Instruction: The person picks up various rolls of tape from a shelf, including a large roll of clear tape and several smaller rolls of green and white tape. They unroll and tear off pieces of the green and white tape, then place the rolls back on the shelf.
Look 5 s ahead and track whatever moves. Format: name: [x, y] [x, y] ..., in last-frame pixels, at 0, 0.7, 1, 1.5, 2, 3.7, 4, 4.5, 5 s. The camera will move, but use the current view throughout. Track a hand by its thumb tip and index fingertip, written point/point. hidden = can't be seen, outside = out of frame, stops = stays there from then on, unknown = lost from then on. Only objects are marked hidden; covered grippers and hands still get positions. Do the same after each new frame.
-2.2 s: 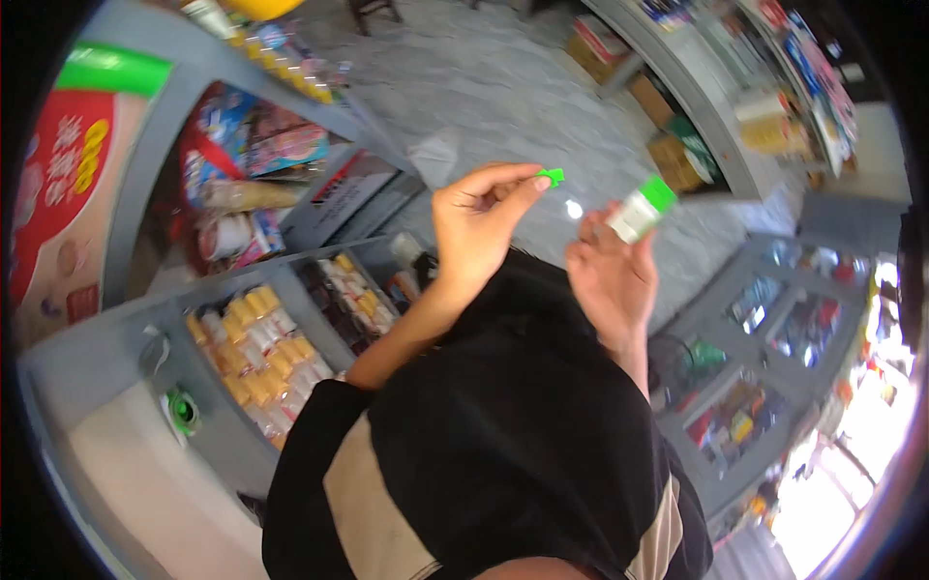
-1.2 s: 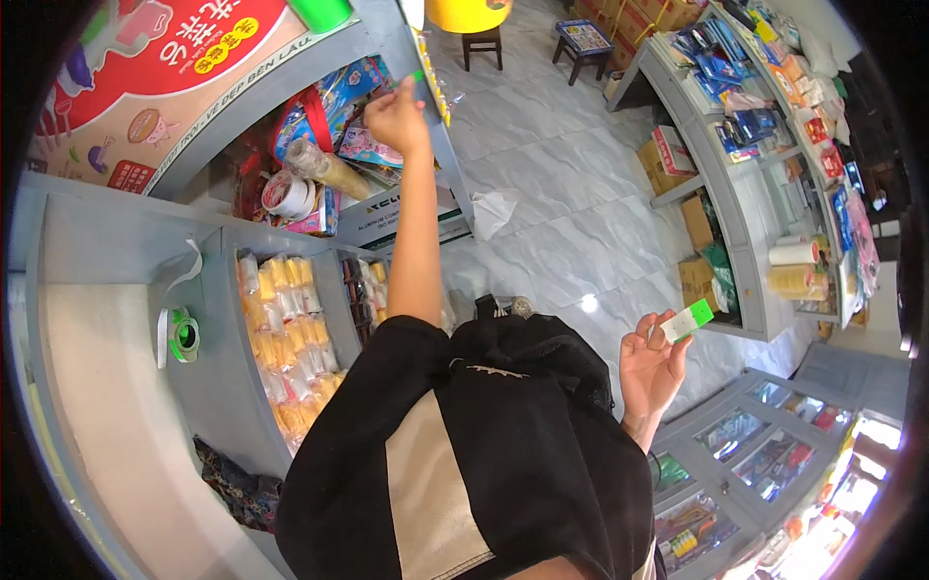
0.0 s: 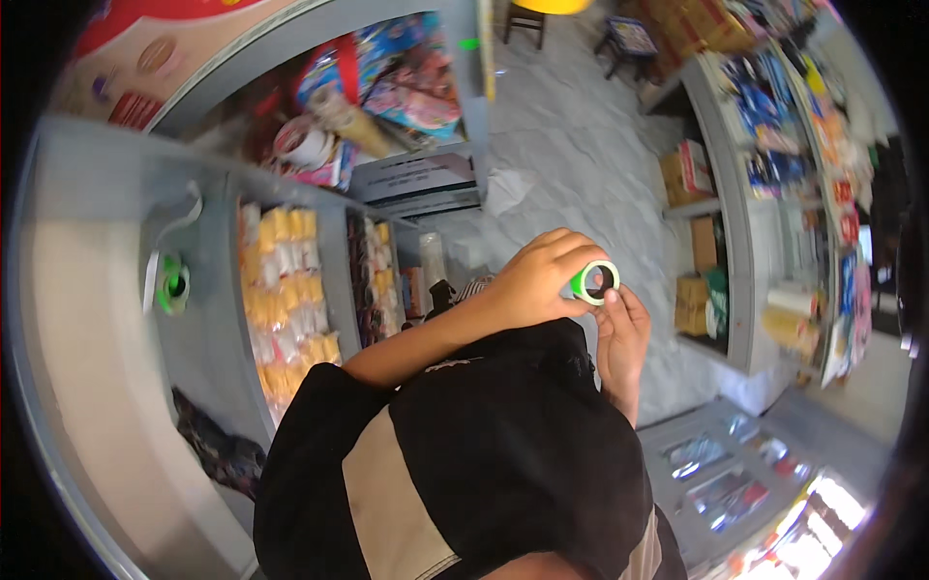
thin green label tape roll: [594, 281] [420, 288] [329, 171] hidden hidden hidden hidden hidden hidden
green and white label tape roll: [174, 287] [174, 287] [174, 287] [174, 287] [174, 287] [600, 282] [621, 301] [606, 324] [609, 317]
left hand: [585, 300]/[602, 257] [440, 312]/[372, 238] [376, 313]/[315, 269] [310, 383]/[280, 364] [201, 317]/[179, 315] [578, 269]/[571, 243] [589, 294]/[587, 277] [581, 308]/[581, 296] [574, 296]/[571, 291]
right hand: [604, 293]/[600, 274] [453, 297]/[436, 285] [343, 181]/[342, 170] [302, 141]/[305, 127] [410, 191]/[406, 191] [591, 271]/[592, 240] [609, 300]/[605, 272] [600, 313]/[594, 294] [605, 318]/[610, 294]

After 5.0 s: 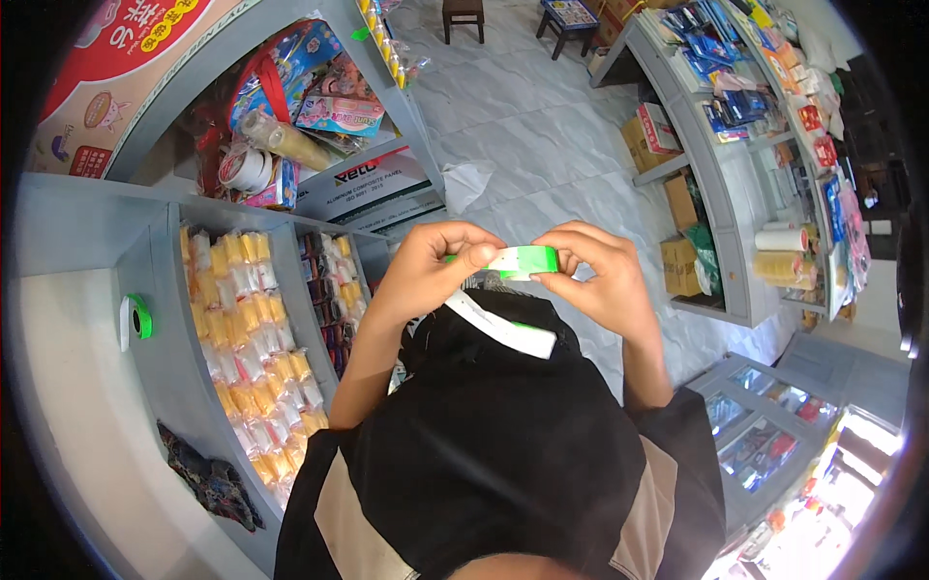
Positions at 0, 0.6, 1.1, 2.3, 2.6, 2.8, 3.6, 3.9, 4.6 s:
green and white label tape roll: [525, 261] [538, 270] [577, 290] [642, 329] [747, 280] [661, 254] [595, 223] [610, 232] [581, 283]
long torn white and green tape strip: hidden hidden hidden hidden [271, 240] [389, 294] [416, 280] [364, 266] hidden
left hand: [499, 254]/[499, 251] [444, 276]/[435, 276] [417, 278]/[409, 281] [355, 357]/[330, 342] [221, 303]/[219, 310] [376, 280]/[367, 273] [395, 246]/[403, 256] [304, 221]/[311, 211] [562, 286]/[568, 259]
right hand: [547, 274]/[544, 246] [563, 283]/[561, 253] [595, 298]/[592, 270] [640, 356]/[647, 345] [734, 292]/[753, 278] [665, 272]/[676, 252] [614, 249]/[622, 228] [617, 255]/[624, 234] [591, 291]/[595, 266]

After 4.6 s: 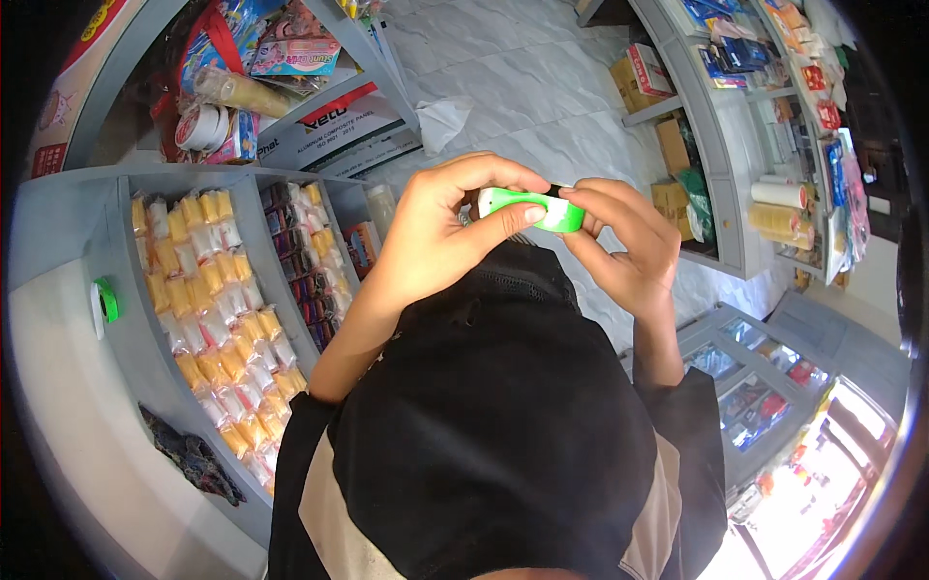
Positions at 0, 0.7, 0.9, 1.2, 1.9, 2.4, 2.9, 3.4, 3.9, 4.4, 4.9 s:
green and white label tape roll: [549, 210] [493, 222] [466, 218] [485, 216] [541, 208] [604, 186] [455, 171] [289, 21] [282, 33] [252, 51] [252, 51]
bright green label tape roll: [107, 302] [107, 302] [107, 302] [107, 302] [107, 302] [107, 302] [107, 302] [107, 302] [107, 302] [107, 302] [158, 237]
left hand: [530, 217]/[537, 184] [502, 231]/[488, 215] [501, 221]/[483, 211] [480, 208]/[502, 218] [534, 220]/[553, 193] [525, 227]/[535, 221] [433, 187]/[422, 160] [266, 364]/[283, 339] [263, 326]/[275, 313] [110, 300]/[105, 299] [162, 256]/[162, 250]
right hand: [569, 224]/[572, 193] [525, 238]/[524, 211] [501, 239]/[505, 203] [525, 231]/[525, 187] [560, 189]/[543, 161] [608, 155]/[573, 138] [467, 132]/[433, 148] [283, 9]/[277, 11] [291, 25]/[292, 26] [317, 192]/[302, 163] [243, 242]/[224, 178]

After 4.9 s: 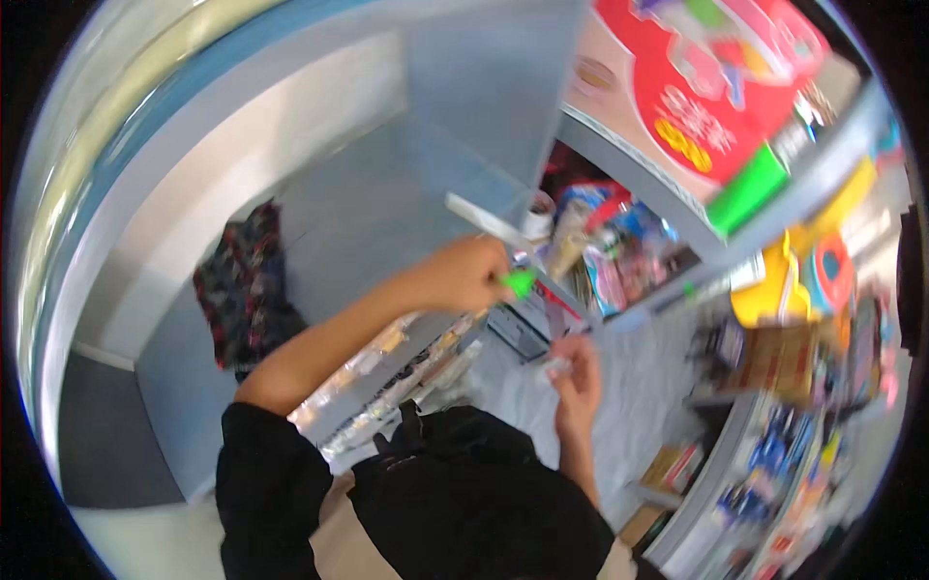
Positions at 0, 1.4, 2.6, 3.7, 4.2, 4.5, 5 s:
bright green label tape roll: [518, 283] [530, 443] [545, 440] [582, 323] [650, 243] hidden hidden
short torn green and white tape strip: hidden hidden hidden [557, 354] [597, 239] hidden hidden
left hand: [494, 281]/[489, 271] [519, 440]/[532, 427] [517, 442]/[538, 425] [464, 396]/[488, 365] [476, 376]/[493, 362] stops
right hand: [544, 370]/[570, 328] [583, 448]/[584, 435] unknown

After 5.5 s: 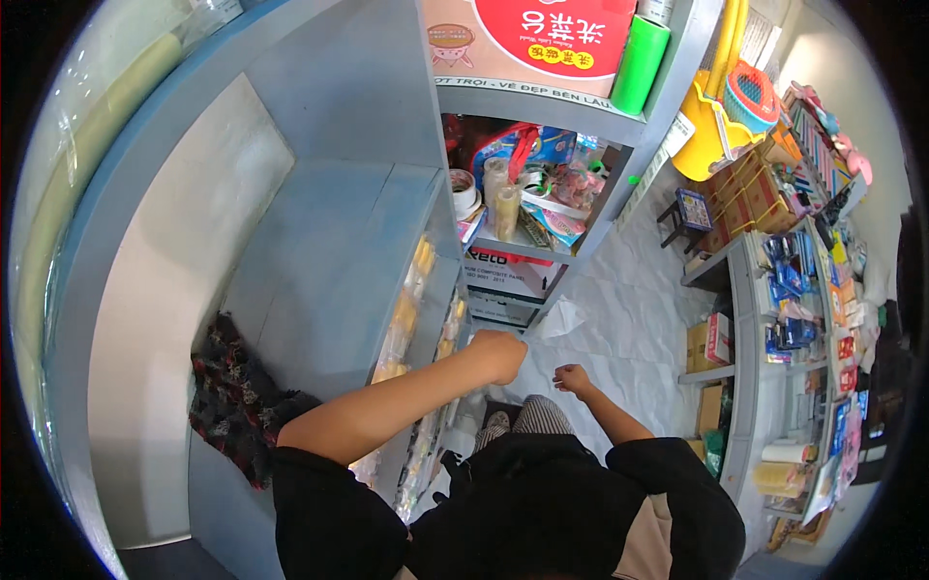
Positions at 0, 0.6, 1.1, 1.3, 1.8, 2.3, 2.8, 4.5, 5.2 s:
wrapped stack of white tape rolls: [215, 12] hidden hidden hidden hidden hidden [617, 258] [532, 45] [535, 50]
white label tape roll: hidden hidden hidden hidden hidden hidden [722, 207] [791, 289] [771, 292]
left hand: [502, 370]/[505, 359] [496, 357]/[500, 351] [512, 371]/[513, 362] [516, 366]/[520, 355] [521, 380]/[524, 370] [504, 384]/[511, 365] [503, 226]/[566, 264] [560, 66]/[514, 35] [546, 85]/[494, 42]
right hand: [554, 372]/[552, 373] [466, 84]/[460, 67] unknown

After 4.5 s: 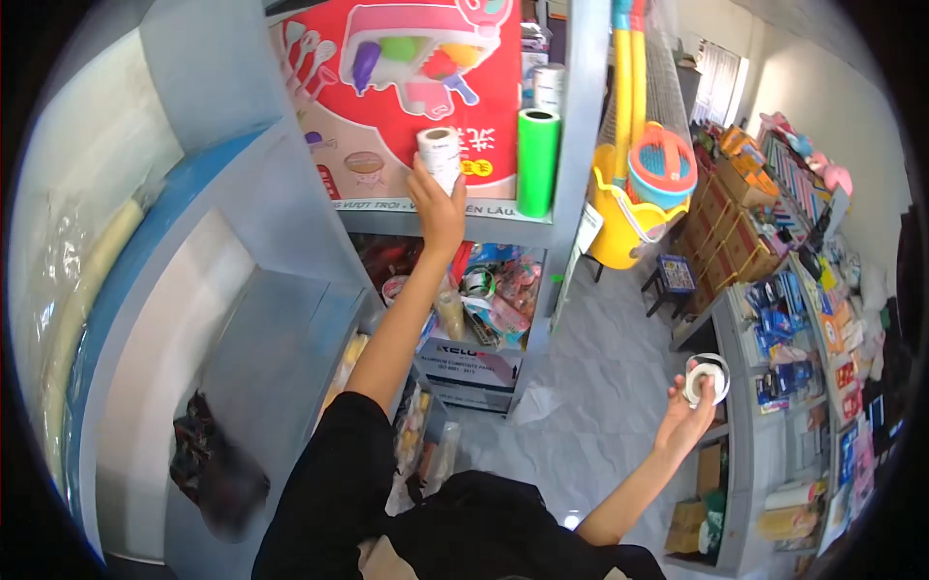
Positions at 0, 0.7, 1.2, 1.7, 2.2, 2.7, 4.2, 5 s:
wrapped stack of white tape rolls: [440, 159] [441, 166] [449, 178] stops
white label tape roll: [705, 383] [680, 382] [563, 382] [481, 376] [481, 381] [494, 409] [489, 406] [482, 403]
left hand: [467, 176]/[420, 153] [455, 198]/[403, 163] [495, 387]/[516, 352] [479, 365]/[486, 359] [482, 373]/[485, 368] [493, 410]/[492, 401] [501, 425]/[507, 404] [489, 402]/[493, 398]
right hand: [707, 377]/[701, 365] [688, 378]/[679, 368] [584, 372]/[559, 392] [507, 366]/[482, 374] [494, 390]/[493, 373] [506, 402]/[506, 384] [565, 400]/[561, 389] [580, 416]/[567, 407]

